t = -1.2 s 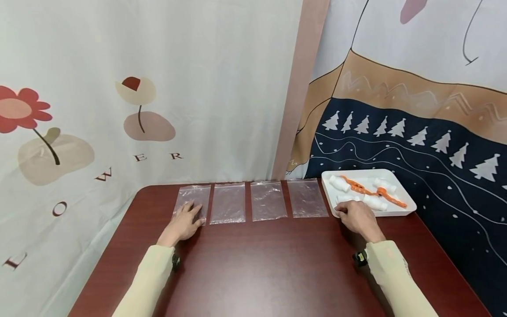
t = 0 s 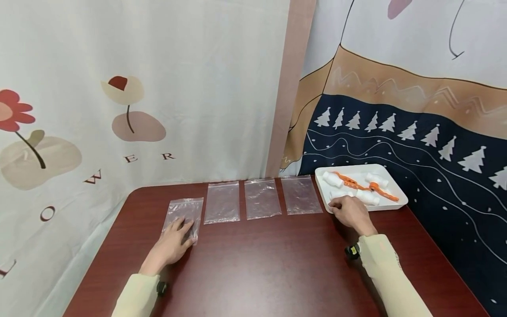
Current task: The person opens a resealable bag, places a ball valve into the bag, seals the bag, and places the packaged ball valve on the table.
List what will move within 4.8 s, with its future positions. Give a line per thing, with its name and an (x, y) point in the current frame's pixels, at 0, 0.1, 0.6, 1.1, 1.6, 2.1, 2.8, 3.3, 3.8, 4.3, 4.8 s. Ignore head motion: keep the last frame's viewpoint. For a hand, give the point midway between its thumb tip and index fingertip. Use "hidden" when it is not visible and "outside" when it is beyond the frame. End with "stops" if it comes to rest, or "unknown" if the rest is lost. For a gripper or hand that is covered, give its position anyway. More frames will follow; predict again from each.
left hand: (186, 231) (186, 232) (183, 222) (170, 206) (169, 211) (164, 209) (165, 207) (166, 208) (160, 204) (158, 200) (171, 200)

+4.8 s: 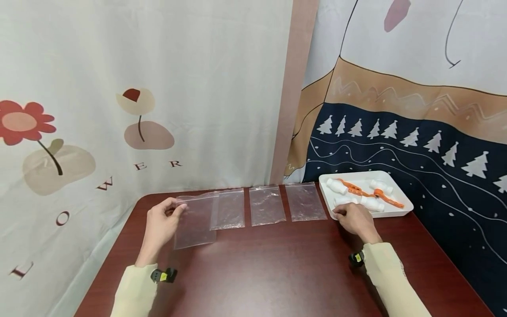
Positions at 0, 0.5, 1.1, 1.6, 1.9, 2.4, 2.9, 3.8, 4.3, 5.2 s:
clear resealable plastic bag: (196, 221) (213, 221) (243, 223) (257, 226) (266, 229) (275, 230) stops
left hand: (178, 205) (195, 206) (227, 209) (240, 212) (251, 214) (261, 214) (266, 214) (262, 212) (274, 224) (271, 225)
right hand: (328, 215) (328, 215) (325, 211) (310, 205) (297, 203) (279, 209) (277, 215) (276, 219) (273, 225) (270, 227)

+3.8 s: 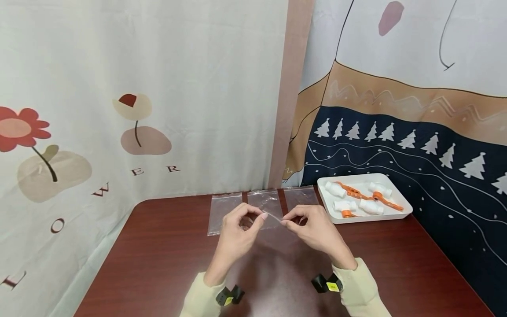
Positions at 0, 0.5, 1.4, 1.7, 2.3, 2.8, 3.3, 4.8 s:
left hand: (260, 217) (272, 229) (269, 229) (268, 231) (269, 235) (256, 237) (239, 240) (254, 228)
right hand: (275, 224) (271, 230) (268, 232) (269, 229) (269, 233) (276, 234) (283, 234) (278, 221)

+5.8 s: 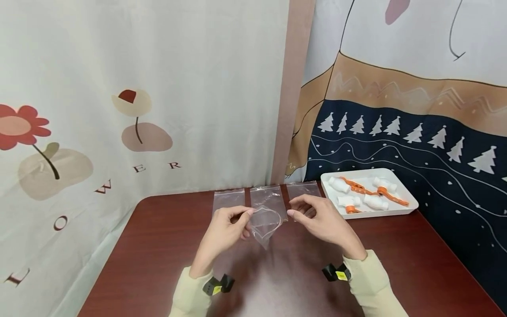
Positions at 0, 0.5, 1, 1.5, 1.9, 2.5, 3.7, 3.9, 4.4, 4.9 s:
white ball valve with orange handle: (349, 203) (349, 203) (349, 203) (344, 203) (344, 202) (341, 199) (343, 190) (340, 190) (325, 194) (312, 197)
right hand: (283, 211) (308, 199) (327, 199) (336, 205) (336, 205) (333, 202) (334, 187) (331, 188) (317, 191) (307, 192)

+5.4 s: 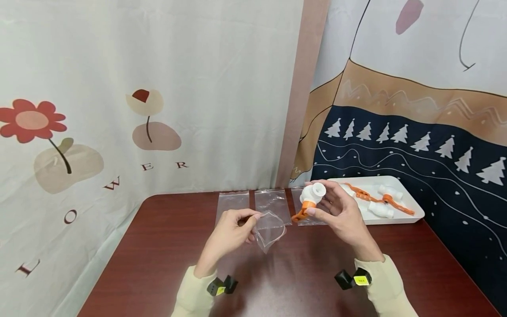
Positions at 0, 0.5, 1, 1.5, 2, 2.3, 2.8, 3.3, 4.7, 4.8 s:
white ball valve with orange handle: (311, 197) (298, 206) (288, 215) (281, 226) (279, 229) (279, 229) (277, 232) (276, 233) (270, 228) (270, 228)
right hand: (304, 197) (291, 207) (281, 216) (272, 229) (269, 233) (269, 232) (269, 230) (266, 230) (262, 247) (263, 246)

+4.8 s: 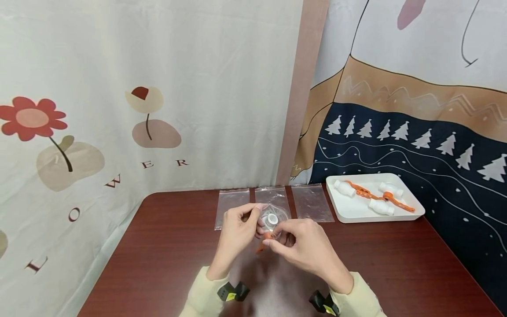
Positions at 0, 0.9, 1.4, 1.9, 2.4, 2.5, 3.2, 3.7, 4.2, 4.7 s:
clear resealable plastic bag: (271, 228) (285, 246) (286, 237) (287, 235) (285, 232) (285, 232) (284, 231) (279, 234) (279, 242) (280, 245)
white ball valve with orange handle: (270, 225) (284, 246) (283, 240) (280, 242) (279, 237) (278, 237) (277, 236) (268, 240) (273, 248) (277, 252)
left hand: (258, 207) (266, 227) (260, 226) (261, 228) (262, 220) (262, 219) (259, 216) (262, 221) (269, 229) (271, 236)
right hand: (263, 243) (277, 232) (292, 224) (299, 217) (300, 214) (299, 214) (298, 215) (291, 217) (274, 232) (272, 237)

